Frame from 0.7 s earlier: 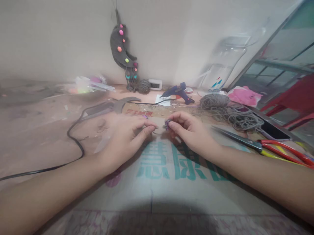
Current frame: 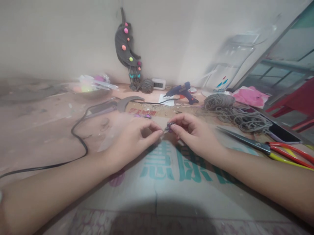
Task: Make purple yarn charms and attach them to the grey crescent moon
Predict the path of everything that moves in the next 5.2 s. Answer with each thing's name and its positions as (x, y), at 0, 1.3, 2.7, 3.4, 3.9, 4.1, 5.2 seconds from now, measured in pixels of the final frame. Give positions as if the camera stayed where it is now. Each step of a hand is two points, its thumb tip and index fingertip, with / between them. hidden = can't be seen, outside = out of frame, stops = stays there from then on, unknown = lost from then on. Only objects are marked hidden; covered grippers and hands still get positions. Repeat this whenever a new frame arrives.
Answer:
left hand: (162, 132)/(159, 138) (161, 132)/(159, 138) (159, 134)/(159, 138) (161, 133)/(158, 142) (161, 133)/(161, 133) (160, 134)/(160, 131) (159, 131)/(161, 122)

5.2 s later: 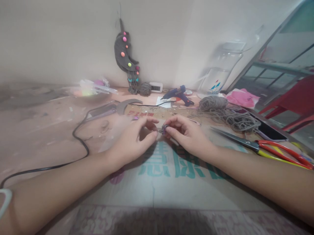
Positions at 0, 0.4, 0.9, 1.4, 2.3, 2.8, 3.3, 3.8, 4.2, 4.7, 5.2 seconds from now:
purple charm on grey yarn: (163, 130) (162, 131) (161, 131) (163, 129) (162, 132) (163, 130) (164, 129) (171, 123) (180, 112) (175, 117) (174, 118)
left hand: (156, 132)/(158, 123) (150, 121)/(154, 122) (146, 115)/(144, 128) (157, 130)/(160, 127) (156, 133)/(158, 136) (160, 131)/(164, 126) unknown
right hand: (166, 129)/(165, 127) (166, 129)/(165, 128) (165, 129)/(165, 128) (166, 129)/(165, 127) (164, 132)/(162, 129) (166, 131)/(164, 129) (168, 125)/(169, 123) (174, 117)/(175, 116) (184, 107)/(185, 107) (179, 111)/(179, 111) (178, 112)/(178, 112)

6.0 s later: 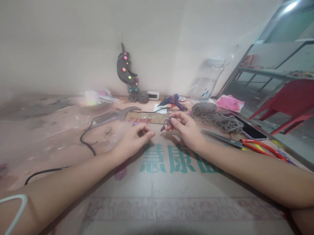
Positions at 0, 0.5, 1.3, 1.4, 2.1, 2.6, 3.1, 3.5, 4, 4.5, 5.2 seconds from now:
purple charm on grey yarn: (167, 124) (168, 123) (174, 116) (173, 116) (167, 127) (161, 134) (161, 136) (159, 136) (161, 135) (162, 133) (162, 137)
left hand: (155, 132)/(150, 138) (151, 135)/(157, 132) (162, 163)/(168, 163) (167, 181)/(174, 177) (159, 145)/(166, 135) (157, 134)/(159, 136) (157, 136)/(156, 140) (157, 135)/(157, 140) (152, 131)/(159, 133) (159, 137)/(158, 141) (159, 136)/(158, 138)
right hand: (170, 118)/(171, 118) (170, 118)/(171, 117) (176, 112)/(177, 113) (175, 113)/(176, 113) (167, 124)/(169, 124) (163, 133)/(163, 131) (162, 136)/(161, 132) (160, 138)/(160, 134) (161, 137)/(162, 133) (162, 136)/(168, 132) (158, 142)/(165, 134)

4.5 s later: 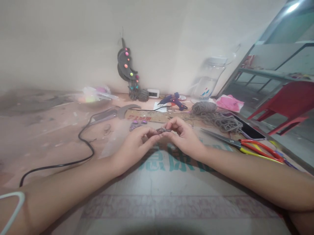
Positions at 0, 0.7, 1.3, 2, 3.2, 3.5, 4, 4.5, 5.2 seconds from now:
purple charm on grey yarn: (162, 131) (162, 135) (161, 137) (163, 142) (162, 143) (163, 144) (163, 144) (163, 141) (163, 145)
small thread snips: (184, 120) (184, 120) (178, 121) (196, 96) (173, 140) (173, 141) (173, 142) (176, 137) (173, 143)
left hand: (158, 135)/(158, 140) (159, 135)/(158, 137) (159, 135)/(157, 139) (161, 140)/(160, 141) (158, 142)/(162, 132) (158, 143)/(163, 133) (158, 144)/(163, 133) (159, 141)/(161, 129) (158, 144)/(164, 134)
right hand: (162, 134)/(168, 131) (158, 140)/(165, 132) (180, 122)/(180, 123) (193, 97)/(192, 94) (178, 142)/(169, 136) (178, 143)/(169, 138) (178, 144)/(170, 139) (182, 139)/(173, 133) (179, 146)/(170, 139)

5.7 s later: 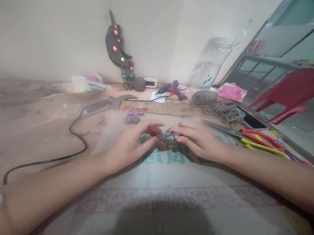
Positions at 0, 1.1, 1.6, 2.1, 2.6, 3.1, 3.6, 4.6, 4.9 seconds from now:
purple charm on grey yarn: (160, 138) (160, 136) (161, 137) (160, 135) (158, 128) (159, 127) (168, 115) (165, 126) (163, 135)
small thread snips: (171, 136) (171, 133) (172, 135) (177, 118) (170, 121) (180, 120) stops
left hand: (156, 137)/(162, 126) (157, 136)/(161, 124) (157, 136)/(161, 125) (156, 132)/(158, 121) (155, 130)/(156, 121) (156, 129)/(157, 119) (155, 132)/(158, 121) (156, 129)/(155, 136) (152, 125)/(150, 138)
right hand: (177, 139)/(167, 133) (177, 138)/(168, 130) (177, 137)/(168, 131) (182, 122)/(173, 114) (167, 132)/(156, 119) (167, 115)/(163, 112) (170, 113)/(168, 106) (167, 123)/(167, 121) (168, 117)/(163, 113)

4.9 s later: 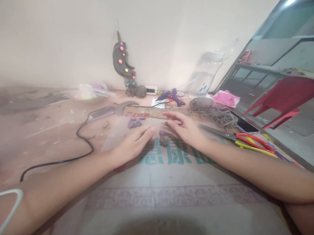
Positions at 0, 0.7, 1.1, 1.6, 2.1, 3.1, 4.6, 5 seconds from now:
left hand: (154, 129)/(152, 141) (159, 137)/(154, 142) (160, 138)/(156, 144) (160, 135)/(156, 141) (158, 140)/(155, 144) (158, 131)/(156, 135) (160, 136)/(157, 140) (158, 132)/(155, 140)
right hand: (168, 122)/(164, 118) (162, 137)/(161, 141) (165, 139)/(165, 144) (163, 135)/(161, 137) (164, 140)/(164, 142) (164, 144)/(165, 147) (162, 138)/(162, 140) (168, 129)/(169, 136)

